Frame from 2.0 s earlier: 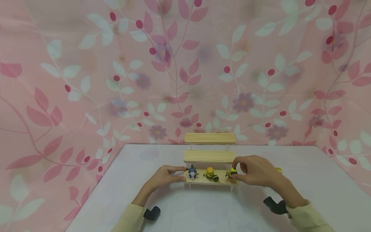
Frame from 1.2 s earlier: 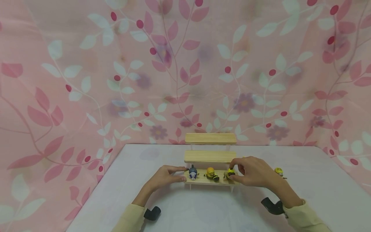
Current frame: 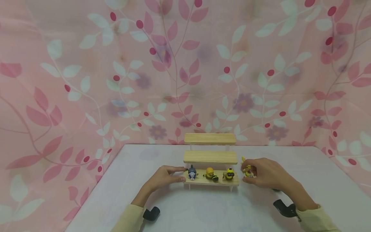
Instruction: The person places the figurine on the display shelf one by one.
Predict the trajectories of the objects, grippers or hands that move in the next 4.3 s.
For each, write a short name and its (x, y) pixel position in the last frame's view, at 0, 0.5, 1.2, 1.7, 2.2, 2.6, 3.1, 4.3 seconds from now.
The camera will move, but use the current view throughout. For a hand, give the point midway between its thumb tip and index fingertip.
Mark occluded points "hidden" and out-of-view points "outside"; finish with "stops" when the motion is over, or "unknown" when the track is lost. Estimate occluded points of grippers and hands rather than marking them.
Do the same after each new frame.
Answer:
cream figurine with brown hat: hidden (250, 172) (250, 172) (250, 172) (250, 173) (251, 172) (250, 170) (238, 157)
right hand: (243, 177) (246, 174) (247, 173) (248, 175) (249, 176) (250, 175) (251, 171) (237, 157)

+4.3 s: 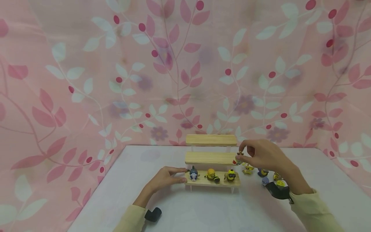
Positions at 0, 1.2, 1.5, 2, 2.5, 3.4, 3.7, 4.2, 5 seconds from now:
cream figurine with brown hat: (239, 158) (209, 152) (203, 151) (196, 152) (192, 153) stops
right hand: (238, 158) (207, 149) (201, 147) (194, 148) (189, 150) (191, 151) (199, 151) (212, 152) (230, 156)

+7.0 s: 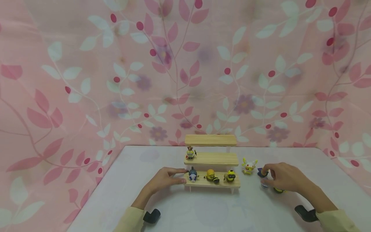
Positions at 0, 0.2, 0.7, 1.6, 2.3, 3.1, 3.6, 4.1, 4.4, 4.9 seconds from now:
small light blue figurine: (265, 184) (265, 184) (266, 182) (267, 178) (266, 168) (248, 153) (235, 149) (223, 149) (216, 150) (210, 153)
right hand: (262, 181) (263, 182) (265, 185) (265, 181) (266, 170) (247, 156) (234, 151) (223, 150) (216, 151) (209, 154)

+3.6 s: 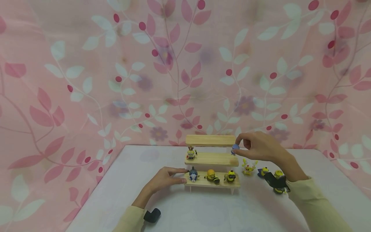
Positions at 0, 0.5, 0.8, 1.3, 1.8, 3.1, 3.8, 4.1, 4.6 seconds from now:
small light blue figurine: (235, 150) (224, 149) (217, 150) (210, 154) stops
right hand: (235, 151) (224, 151) (216, 151) (209, 154) (208, 155) (226, 156) (242, 162) (250, 167) (261, 174)

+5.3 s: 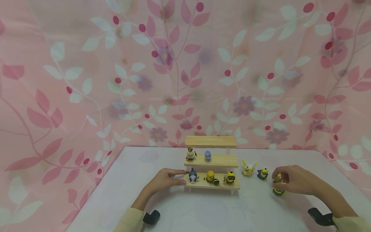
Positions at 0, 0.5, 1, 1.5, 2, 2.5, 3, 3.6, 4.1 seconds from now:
yellow figurine with green mask: (278, 189) (279, 189) (279, 189) (279, 187) (279, 180) (274, 169) (263, 160) (249, 153) (238, 151)
right hand: (272, 185) (277, 189) (278, 190) (279, 188) (279, 181) (275, 171) (265, 161) (250, 154) (238, 151)

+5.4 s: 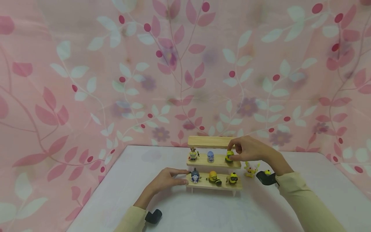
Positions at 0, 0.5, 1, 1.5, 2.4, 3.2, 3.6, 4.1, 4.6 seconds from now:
right hand: (228, 156) (227, 157) (230, 156) (238, 157) (249, 166) (252, 171) stops

